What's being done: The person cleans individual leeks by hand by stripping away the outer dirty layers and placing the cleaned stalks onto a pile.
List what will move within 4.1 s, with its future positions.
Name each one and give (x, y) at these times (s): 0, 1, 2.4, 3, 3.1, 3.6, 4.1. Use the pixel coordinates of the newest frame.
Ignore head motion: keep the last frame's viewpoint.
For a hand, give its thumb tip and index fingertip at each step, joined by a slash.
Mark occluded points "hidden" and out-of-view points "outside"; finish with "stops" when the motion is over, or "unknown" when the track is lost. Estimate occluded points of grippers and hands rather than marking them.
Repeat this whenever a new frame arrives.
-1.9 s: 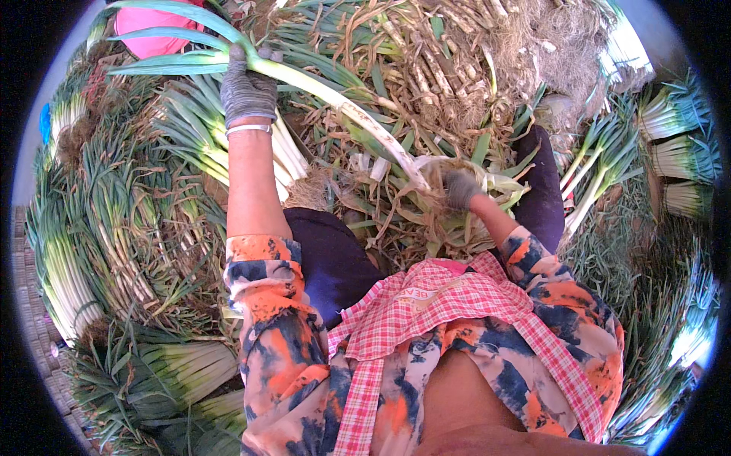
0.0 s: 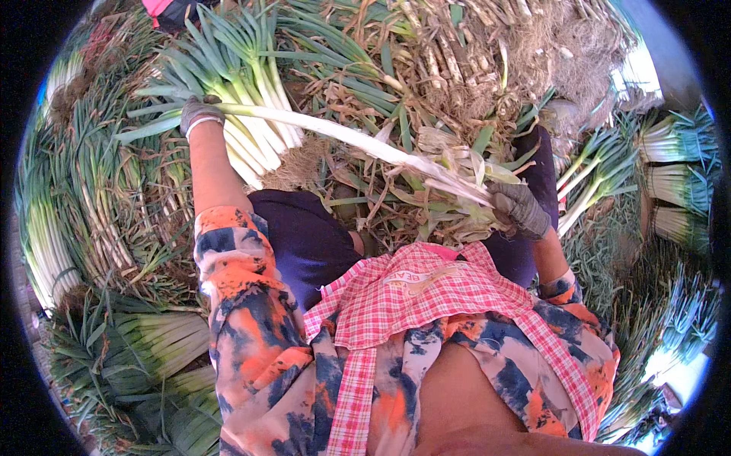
long leek with green leaves: (280, 116) (288, 64) (297, 67) (301, 59) (301, 57) (295, 76) (297, 71)
left hand: (199, 108)/(195, 106) (235, 21)/(241, 34) (192, 39)/(197, 43) (208, 25)/(222, 16) (204, 25)/(222, 12) (179, 47)/(206, 21) (172, 42)/(204, 17)
right hand: (501, 196)/(494, 199) (389, 101)/(402, 87) (468, 126)/(472, 119) (412, 92)/(416, 93) (421, 90)/(426, 92) (466, 153)/(465, 139) (412, 134)/(411, 131)

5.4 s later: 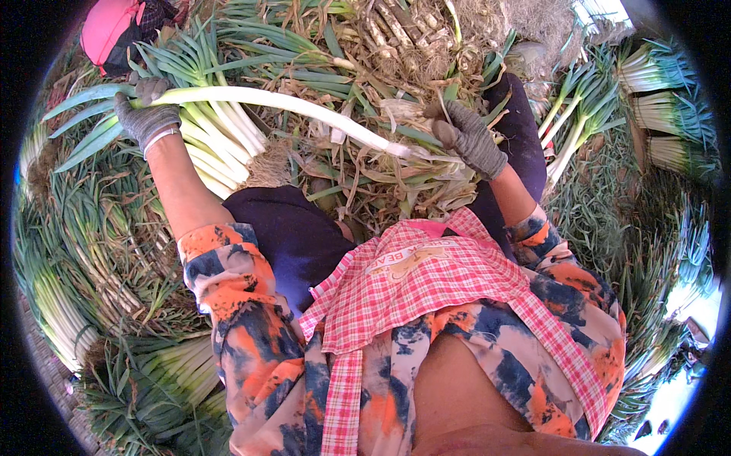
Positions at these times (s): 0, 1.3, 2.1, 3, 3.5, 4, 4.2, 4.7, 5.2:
long leek with green leaves: (234, 95) (201, 152) (191, 139) hidden hidden hidden hidden hidden hidden
left hand: (116, 101)/(134, 78) (213, 138)/(195, 139) (191, 151)/(191, 148) (208, 151)/(195, 148) outside (456, 81)/(453, 58) (428, 7)/outside outside outside
right hand: (428, 131)/(428, 121) (398, 191)/(400, 181) (452, 49)/(449, 34) outside (429, 56)/(453, 35) (486, 109)/(494, 85) (499, 111)/(512, 83) (468, 174)/(460, 150) (464, 142)/(466, 113)

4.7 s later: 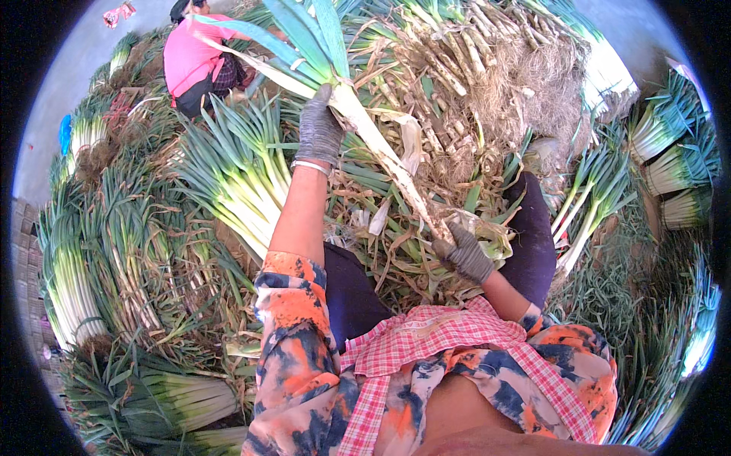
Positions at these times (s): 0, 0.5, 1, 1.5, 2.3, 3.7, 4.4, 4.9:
thick leek with green leaves: (352, 109) (394, 75) (379, 128) (380, 138) (318, 131) (294, 156) (328, 97) (338, 70)
left hand: (330, 93)/(335, 86) (364, 117)/(363, 117) (363, 108)/(358, 97) (364, 115)/(360, 107) (300, 101)/(296, 102) (245, 122)/(256, 122) (364, 115)/(364, 111) (386, 127)/(383, 124)
right hand: (438, 244)/(437, 230) (445, 225)/(445, 204) (401, 136)/(418, 106) (574, 49)/(568, 50) (426, 221)/(427, 205) (382, 219)/(370, 196) (432, 149)/(409, 172) (419, 178)/(420, 175)

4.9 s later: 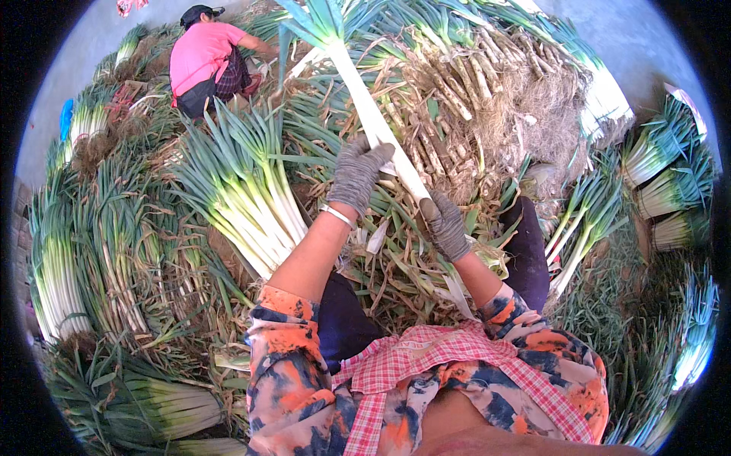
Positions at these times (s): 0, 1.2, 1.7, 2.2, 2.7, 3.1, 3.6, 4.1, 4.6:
thick leek with green leaves: (354, 85) (339, 159) (346, 156) (339, 157) (345, 165) (352, 165) (343, 164) (354, 168) (346, 162)
left hand: (394, 147)/(391, 143) (313, 101)/(315, 110) (307, 112)/(306, 119) (309, 105)/(307, 110) (309, 109)/(310, 115) (315, 111)/(313, 114) (308, 112)/(303, 113) (310, 110)/(308, 116) (317, 122)/(310, 124)
right hand: (423, 200)/(423, 197) (415, 235)/(404, 227) (414, 237)/(420, 224) (420, 231)/(423, 226) (437, 222)/(431, 221) (433, 241)/(437, 230) (423, 238)/(427, 231) (444, 237)/(450, 227) (442, 232)/(450, 219)

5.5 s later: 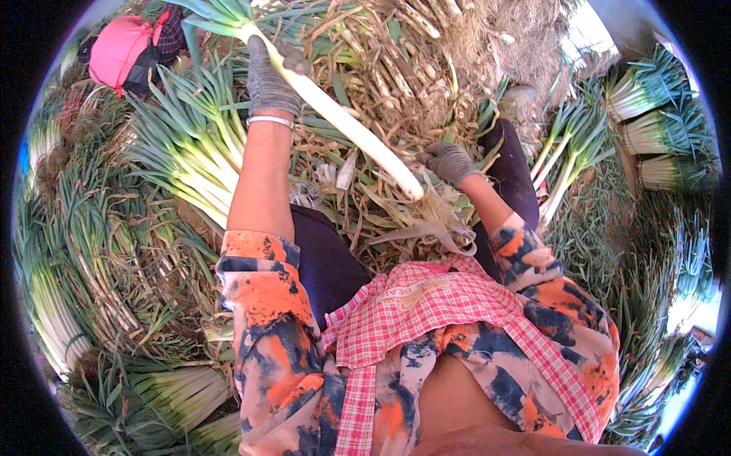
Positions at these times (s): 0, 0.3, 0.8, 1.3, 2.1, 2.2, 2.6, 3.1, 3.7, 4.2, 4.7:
thick leek with green leaves: (303, 85) (293, 68) (372, 30) (327, 5) (229, 126) (224, 129) (219, 117) (206, 133) hidden hidden hidden
left hand: (253, 42)/(272, 44) (280, 36)/(295, 45) (399, 96)/(394, 99) (338, 120)/(320, 105) (267, 163)/(247, 149) (260, 170)/(238, 157) (255, 180)/(230, 164) (250, 191)/(234, 178) (316, 65)/(313, 52) outside/(364, 10) (254, 5)/(273, 21)
right hand: (416, 163)/(416, 155) (385, 173)/(383, 154) (408, 82)/(408, 72) outside (400, 145)/(399, 135) (403, 142)/(403, 132) outside (490, 10)/(487, 8) (496, 197)/(488, 169) (479, 169)/(466, 141) (465, 155)/(458, 141)

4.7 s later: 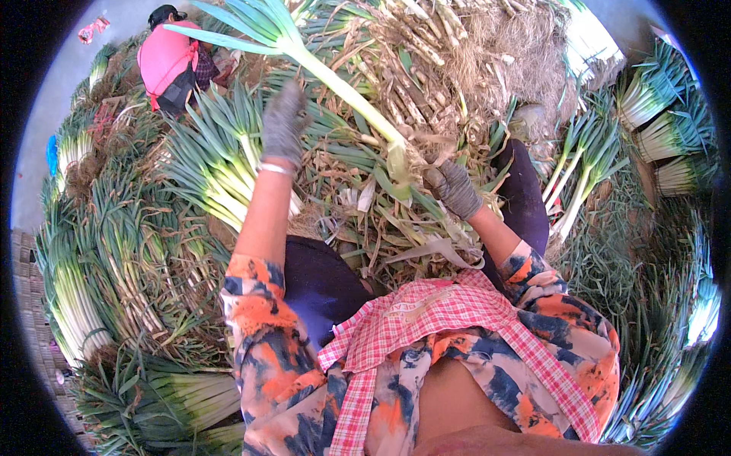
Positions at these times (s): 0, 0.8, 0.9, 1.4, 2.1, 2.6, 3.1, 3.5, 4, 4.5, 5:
slender leek with green leaves: (326, 75) (257, 156) (256, 160) (289, 124) (293, 114) (297, 123) (298, 123) (282, 142) (301, 125) (433, 44) (588, 175)
left hand: (299, 91)/(309, 97) (203, 135)/(214, 142) (190, 151)/(207, 152) (235, 111)/(254, 117) (246, 87)/(270, 99) (231, 96)/(252, 105) (216, 96)/(241, 99) (198, 112)/(224, 117) (254, 89)/(269, 101) (355, 76)/(358, 63) (372, 127)/(372, 125)
right hand: (428, 175)/(425, 166) (465, 196)/(459, 190) (494, 188)/(486, 190) (340, 122)/(350, 112) (332, 113)/(344, 107) (408, 101)/(420, 96) (387, 147)/(390, 141) (434, 161)/(434, 161) (359, 166)/(359, 127) (461, 193)/(469, 179) (565, 219)/(571, 220)

